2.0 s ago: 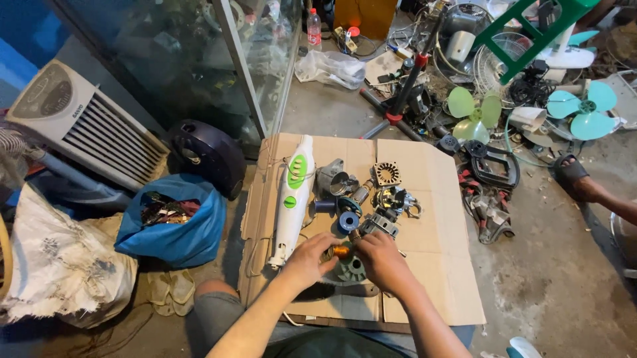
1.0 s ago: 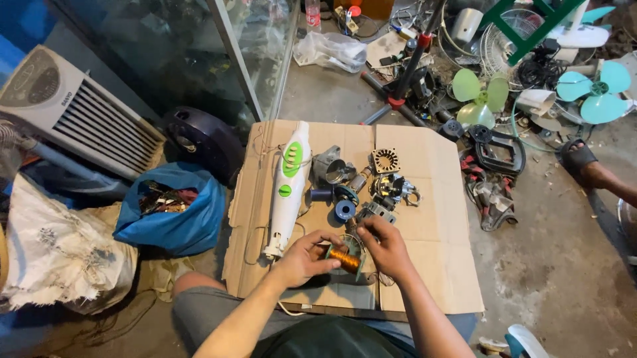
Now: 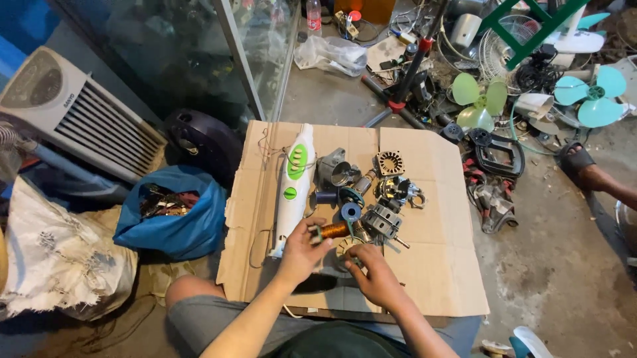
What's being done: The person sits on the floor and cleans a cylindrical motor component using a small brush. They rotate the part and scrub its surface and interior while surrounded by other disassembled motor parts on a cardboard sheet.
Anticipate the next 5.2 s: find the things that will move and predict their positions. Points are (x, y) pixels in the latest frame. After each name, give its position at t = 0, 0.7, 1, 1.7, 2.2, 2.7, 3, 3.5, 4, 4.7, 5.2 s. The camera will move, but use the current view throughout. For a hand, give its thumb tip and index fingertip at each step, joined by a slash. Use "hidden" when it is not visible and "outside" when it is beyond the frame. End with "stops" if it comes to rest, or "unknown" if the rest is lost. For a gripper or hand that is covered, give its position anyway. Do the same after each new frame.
green spool of copper wire: (334, 231) (346, 264) (334, 233) (329, 214) (344, 244) (344, 243) (337, 231) (340, 242) (317, 209) (325, 213) (337, 250)
left hand: (329, 245)/(324, 222) (336, 274)/(342, 252) (332, 243)/(323, 226) (326, 229)/(316, 211) (339, 254)/(337, 230) (338, 248)/(343, 229) (329, 232)/(326, 221) (331, 253)/(339, 230) (319, 224)/(304, 209) (322, 228)/(312, 209) (325, 260)/(328, 236)
right hand: (349, 266)/(347, 258) (361, 237)/(360, 238) (351, 266)/(348, 260) (347, 255)/(341, 254) (364, 237)/(358, 234) (360, 237)/(358, 235) (349, 245)/(344, 239) (363, 243)/(361, 239) (348, 256)/(347, 255) (352, 257)/(349, 257) (359, 238)/(356, 232)

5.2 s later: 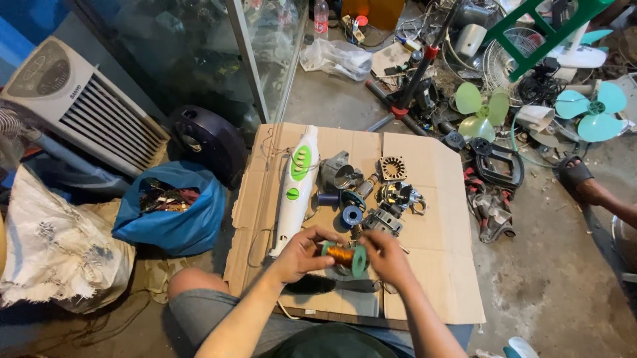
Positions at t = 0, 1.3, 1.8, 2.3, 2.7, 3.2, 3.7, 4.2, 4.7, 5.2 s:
green spool of copper wire: (342, 255) (344, 252) (334, 221) (337, 221) (343, 236) (336, 219) (345, 244) (348, 247) (325, 215) (348, 251)
left hand: (331, 264)/(334, 240) (332, 259)/(339, 239) (327, 232)/(326, 211) (337, 232)/(327, 216) (339, 243)/(341, 227) (327, 228)/(322, 215) (341, 252)/(340, 228) (341, 252)/(345, 235) (322, 226)/(314, 208) (341, 257)/(344, 235)
right hand: (363, 242)/(361, 236) (365, 232)/(363, 230) (357, 255)/(356, 250) (351, 253)/(349, 249) (354, 240)/(356, 239) (358, 253)/(355, 250) (364, 232)/(362, 233) (360, 245)/(359, 244) (349, 261)/(346, 255) (363, 236)/(360, 237)

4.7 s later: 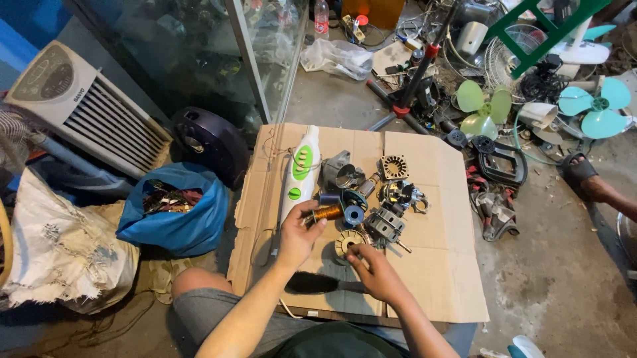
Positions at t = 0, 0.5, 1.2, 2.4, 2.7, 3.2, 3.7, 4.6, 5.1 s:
green spool of copper wire: (326, 213) (349, 249) (346, 236) (321, 207) (340, 244) (339, 221) (341, 223) (349, 255) (344, 232)
left hand: (323, 224)/(315, 206) (343, 255)/(345, 232) (340, 243)/(342, 224) (319, 218)/(309, 209) (331, 255)/(339, 237) (335, 234)/(334, 220) (335, 236)/(328, 218) (337, 263)/(342, 245) (340, 241)/(342, 226)
right hand: (351, 259)/(347, 253) (365, 234)/(361, 234) (361, 232)/(358, 229) (360, 250)/(356, 247) (375, 232)/(372, 231) (363, 250)/(361, 247) (355, 258)/(354, 256) (369, 244)/(365, 239) (363, 240)/(360, 238)

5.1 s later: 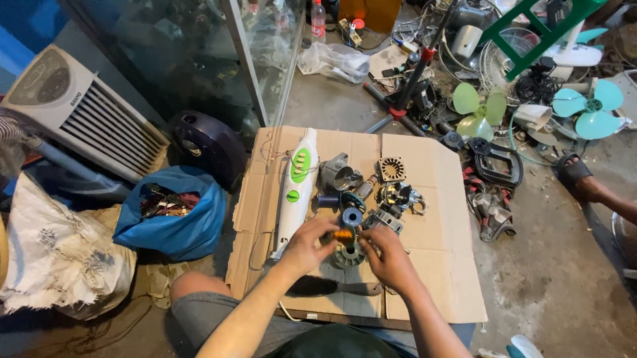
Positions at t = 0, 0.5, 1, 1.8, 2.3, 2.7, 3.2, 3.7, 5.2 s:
green spool of copper wire: (342, 235) (343, 233) (335, 227) (338, 234) (323, 227) (329, 266) (348, 245) (348, 243) (338, 225)
left hand: (338, 244)/(340, 229) (335, 244)/(336, 229) (328, 239)/(328, 225) (334, 247)/(328, 236) (319, 237)/(323, 229) (322, 270)/(326, 251) (342, 257)/(339, 229) (338, 248)/(343, 232) (331, 236)/(327, 216)
right hand: (361, 243)/(359, 241) (357, 259)/(357, 258) (359, 260)/(358, 259) (350, 259)/(350, 252) (344, 246)/(338, 241) (348, 249)/(346, 248) (368, 258)/(367, 255) (369, 251)/(362, 239) (356, 261)/(353, 252)

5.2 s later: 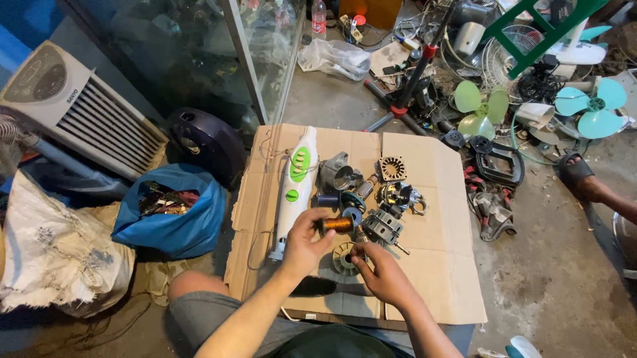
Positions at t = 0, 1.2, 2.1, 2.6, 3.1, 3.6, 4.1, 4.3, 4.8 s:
green spool of copper wire: (337, 225) (332, 230) (343, 243) (347, 248) (326, 223) (343, 231) (328, 242) (327, 256) (335, 243)
left hand: (331, 235)/(326, 215) (326, 243)/(329, 223) (341, 250)/(339, 235) (341, 252)/(341, 236) (321, 235)/(323, 220) (340, 242)/(334, 219) (323, 248)/(327, 226) (320, 258)/(322, 238) (328, 253)/(334, 233)
right hand: (356, 261)/(353, 251) (353, 261)/(350, 261) (364, 239)/(363, 238) (362, 238)/(360, 236) (349, 259)/(347, 258) (351, 249)/(350, 246) (338, 244)/(335, 244) (337, 244)/(335, 240) (357, 259)/(355, 255)

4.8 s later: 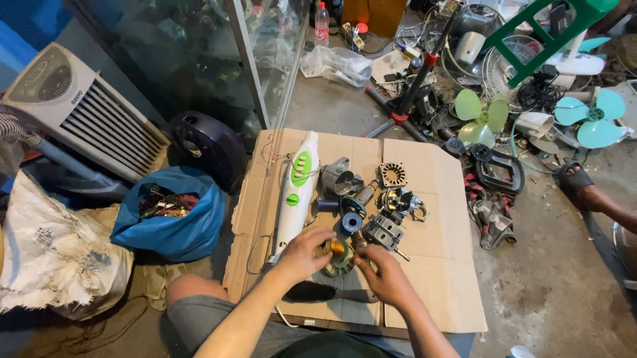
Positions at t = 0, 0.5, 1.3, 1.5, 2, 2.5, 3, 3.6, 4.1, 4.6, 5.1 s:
green spool of copper wire: (335, 246) (332, 219) (330, 230) (327, 222) (339, 242) (335, 254) (324, 231) (335, 235) (322, 261) (338, 237) (327, 223)
left hand: (329, 255)/(335, 235) (333, 230)/(320, 214) (320, 237)/(318, 222) (322, 235)/(314, 215) (329, 252)/(327, 228) (331, 259)/(333, 240) (322, 238)/(313, 223) (332, 242)/(325, 223) (314, 266)/(323, 249) (336, 245)/(336, 229) (321, 229)/(315, 217)
right hand: (357, 262)/(355, 258) (351, 253)/(349, 252) (346, 260)/(341, 257) (354, 267)/(354, 264) (358, 258)/(354, 245) (348, 244)/(349, 242) (338, 268)/(336, 267) (339, 253)/(336, 251) (355, 256)/(352, 251) (355, 260)/(352, 254) (335, 253)/(330, 249)

